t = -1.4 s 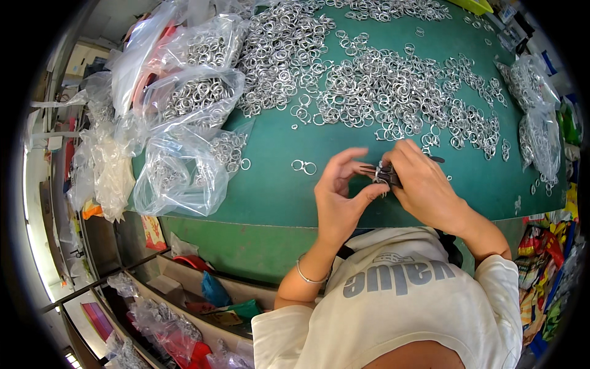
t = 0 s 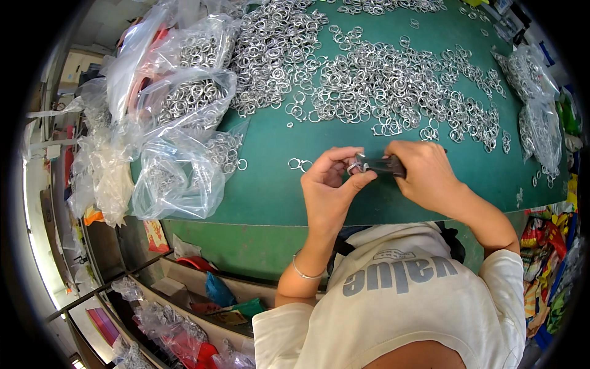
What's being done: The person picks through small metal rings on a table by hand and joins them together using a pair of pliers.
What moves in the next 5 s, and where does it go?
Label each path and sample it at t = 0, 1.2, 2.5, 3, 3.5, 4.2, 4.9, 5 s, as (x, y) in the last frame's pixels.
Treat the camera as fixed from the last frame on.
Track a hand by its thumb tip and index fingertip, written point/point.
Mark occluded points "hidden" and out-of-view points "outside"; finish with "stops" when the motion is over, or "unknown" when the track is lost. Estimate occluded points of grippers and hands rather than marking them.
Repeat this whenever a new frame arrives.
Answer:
green-handled needle-nose pliers: (395, 166) (411, 172) (407, 164) (415, 161) (403, 167) (415, 180) (408, 147) (407, 149)
linked silver rings: (357, 167) (377, 177) (381, 172) (378, 171) (380, 174) (391, 183) (376, 161) (375, 164)
left hand: (375, 175)/(362, 149) (377, 186)/(375, 169) (360, 175)/(363, 161) (353, 171)/(359, 158) (367, 173)/(370, 165) (380, 186)/(382, 174) (337, 168)/(336, 154) (358, 174)/(360, 163)
right hand: (396, 168)/(397, 157) (388, 174)/(388, 159) (380, 178)/(382, 173) (387, 164)/(389, 164) (375, 190)/(365, 163) (381, 198)/(368, 175) (383, 156)/(375, 152) (380, 158)/(372, 155)

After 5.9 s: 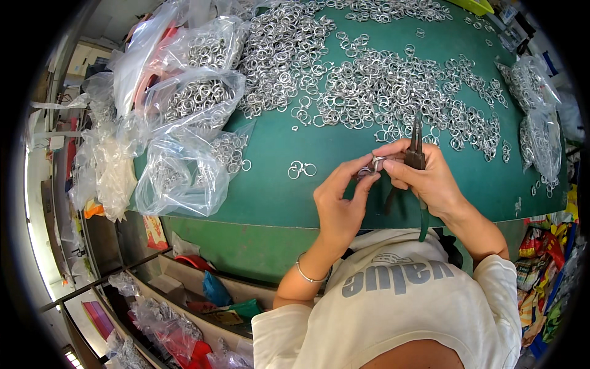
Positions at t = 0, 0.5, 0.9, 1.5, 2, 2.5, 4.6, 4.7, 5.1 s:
green-handled needle-nose pliers: (415, 160) (416, 158) (413, 160) (417, 163) (425, 165) (425, 164) (403, 178) (403, 177) (423, 169)
linked silver rings: (373, 166) (382, 167) (382, 164) (370, 156) (394, 165) (381, 157) (386, 175) (386, 174) (371, 164)
left hand: (369, 173)/(368, 156) (368, 169)/(370, 160) (370, 169)/(374, 160) (358, 157)/(367, 150) (380, 168)/(384, 161) (376, 161)/(380, 151) (393, 184)/(385, 160) (391, 182)/(385, 159) (375, 174)/(368, 147)
right hand: (387, 164)/(376, 155) (397, 159)/(379, 155) (396, 160)/(378, 152) (391, 165)/(390, 159) (396, 175)/(396, 160) (402, 166)/(406, 164) (406, 177)/(409, 170) (406, 175)/(408, 170) (400, 175)/(397, 173)

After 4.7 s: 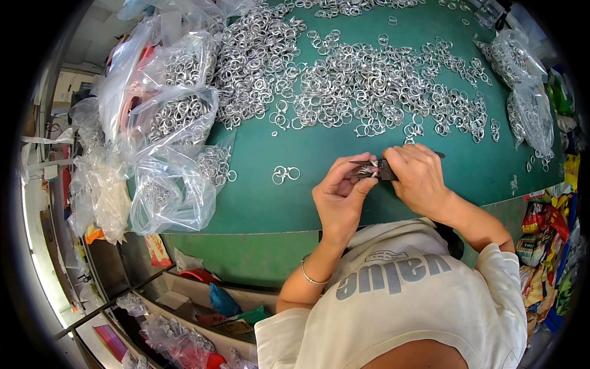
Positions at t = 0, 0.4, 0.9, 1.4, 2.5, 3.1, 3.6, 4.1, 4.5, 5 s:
green-handled needle-nose pliers: (388, 171) (407, 159) (393, 152) (395, 163) (372, 155) (379, 167) (382, 189) (373, 118) (394, 103) (393, 118)
linked silver rings: (370, 170) (353, 161) (370, 167) (368, 168) (350, 168) (357, 176) (336, 178) (333, 171) stops
pile of silver rings: (376, 88) (376, 88) (376, 88) (376, 88) (376, 88) (376, 88) (376, 88) (375, 80) (374, 80) (385, 78)
left hand: (375, 178)/(366, 155) (358, 171)/(348, 145) (367, 175)/(363, 154) (359, 177)/(360, 165) (346, 169)/(342, 152) (349, 176)/(347, 167) (332, 172)/(333, 171) (312, 152)/(305, 133) (302, 118)/(301, 106) (320, 100)/(321, 85)
right hand: (392, 168)/(393, 162) (384, 169)/(381, 167) (374, 164)/(366, 162) (375, 172)/(379, 163) (354, 166)/(361, 163) (365, 174)/(373, 173) (368, 195)/(374, 191) (371, 121)/(370, 108) (390, 107)/(394, 102) (388, 128)/(386, 107)

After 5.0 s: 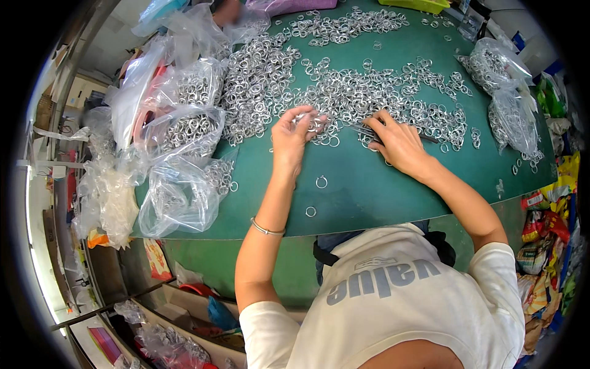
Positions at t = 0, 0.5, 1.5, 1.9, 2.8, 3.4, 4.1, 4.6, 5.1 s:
green-handled needle-nose pliers: (376, 135) (416, 98) (423, 82) (375, 121) (341, 131) (358, 130) (373, 144) stops
pile of silver rings: (367, 99) (371, 92) (386, 83) (389, 83) (383, 82) stops
linked silver rings: hidden hidden hidden hidden (326, 139) (339, 136) (343, 157) (344, 157) (334, 159)
left hand: (311, 121)/(312, 108) (308, 107)/(309, 96) (323, 69)/(322, 65) (324, 74)/(324, 61) (284, 135)/(287, 123) (324, 155)/(318, 135) (339, 162)/(339, 157) (338, 161)/(339, 150) (327, 155)/(332, 148)
right hand: (373, 144)/(369, 125) (418, 98)/(414, 88) (416, 86)/(417, 74) (373, 126)/(376, 121) (336, 140)/(337, 128) (345, 144)/(339, 125) (351, 154)/(352, 156) (352, 152)/(353, 151) (350, 151)/(355, 156)

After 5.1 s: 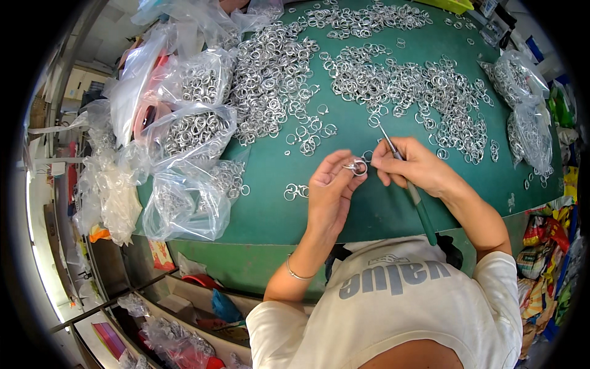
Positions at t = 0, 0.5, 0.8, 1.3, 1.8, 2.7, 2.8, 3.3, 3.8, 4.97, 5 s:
green-handled needle-nose pliers: (399, 159) (399, 159) (395, 164) (389, 174) (387, 180) (383, 181) (383, 180) (399, 163) (407, 157) (405, 166) (404, 167)
linked silver rings: (357, 168) (346, 163) (345, 152) (377, 166) (379, 179) (375, 180) (375, 180) (367, 169) (372, 177) stops
left hand: (350, 163)/(354, 155) (343, 160)/(342, 152) (345, 160)/(341, 152) (376, 178)/(374, 170) (382, 190)/(377, 168) (382, 193)/(378, 168) (382, 192)/(378, 167) (372, 185)/(368, 157) (370, 189)/(370, 165) (360, 178)/(360, 168) (360, 178)/(360, 168)
right hand: (376, 162)/(379, 166) (387, 166)/(388, 147) (384, 177)/(385, 157) (390, 181)/(386, 161) (391, 181)/(391, 174) (388, 177)/(390, 173) (388, 175)/(390, 172) (380, 165)/(374, 177) (383, 166)/(374, 166) (377, 175)/(375, 170) (376, 176)/(375, 171)

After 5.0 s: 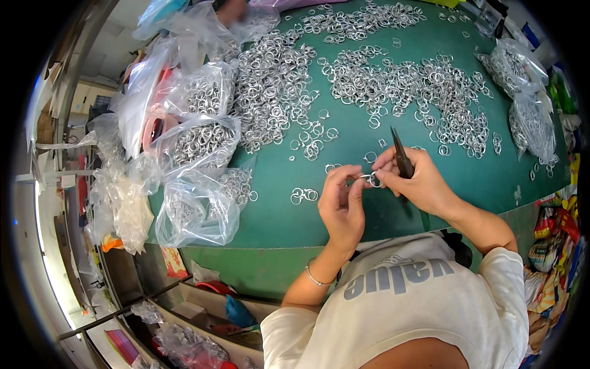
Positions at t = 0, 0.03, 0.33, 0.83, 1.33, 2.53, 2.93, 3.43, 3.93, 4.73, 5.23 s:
green-handled needle-nose pliers: (405, 165) (404, 166) (399, 171) (382, 166) (381, 144) (366, 162) (369, 163) (375, 167) (380, 166) (374, 179) (379, 177)
linked silver rings: (373, 179) (373, 180) (368, 181) (367, 183) (371, 155) hidden hidden hidden hidden hidden hidden
pair of linked silver rings: (333, 169) (333, 169) (333, 169) (333, 169) (333, 169) (339, 178) (334, 176) (339, 178) (349, 174) (367, 180) (371, 179)
single silver ring: hidden hidden (363, 176) (316, 183) (287, 179) stops
left hand: (361, 179)/(360, 170) (361, 179)/(360, 169) (358, 174)/(360, 169) (312, 180)/(312, 176) (325, 179)/(327, 160) (334, 185)/(333, 173) (324, 178)/(330, 172) (328, 179)/(337, 174) (343, 185)/(343, 175) (368, 193)/(358, 171) (372, 191)/(363, 170)
right hand: (377, 175)/(376, 171) (377, 176)/(376, 172) (374, 181)/(376, 177) (366, 177)/(370, 176) (374, 156)/(373, 147) (344, 173)/(349, 178) (346, 175)/(343, 178) (355, 182)/(349, 176) (355, 173)/(356, 163) (377, 171)/(373, 165) (381, 163)/(372, 151)

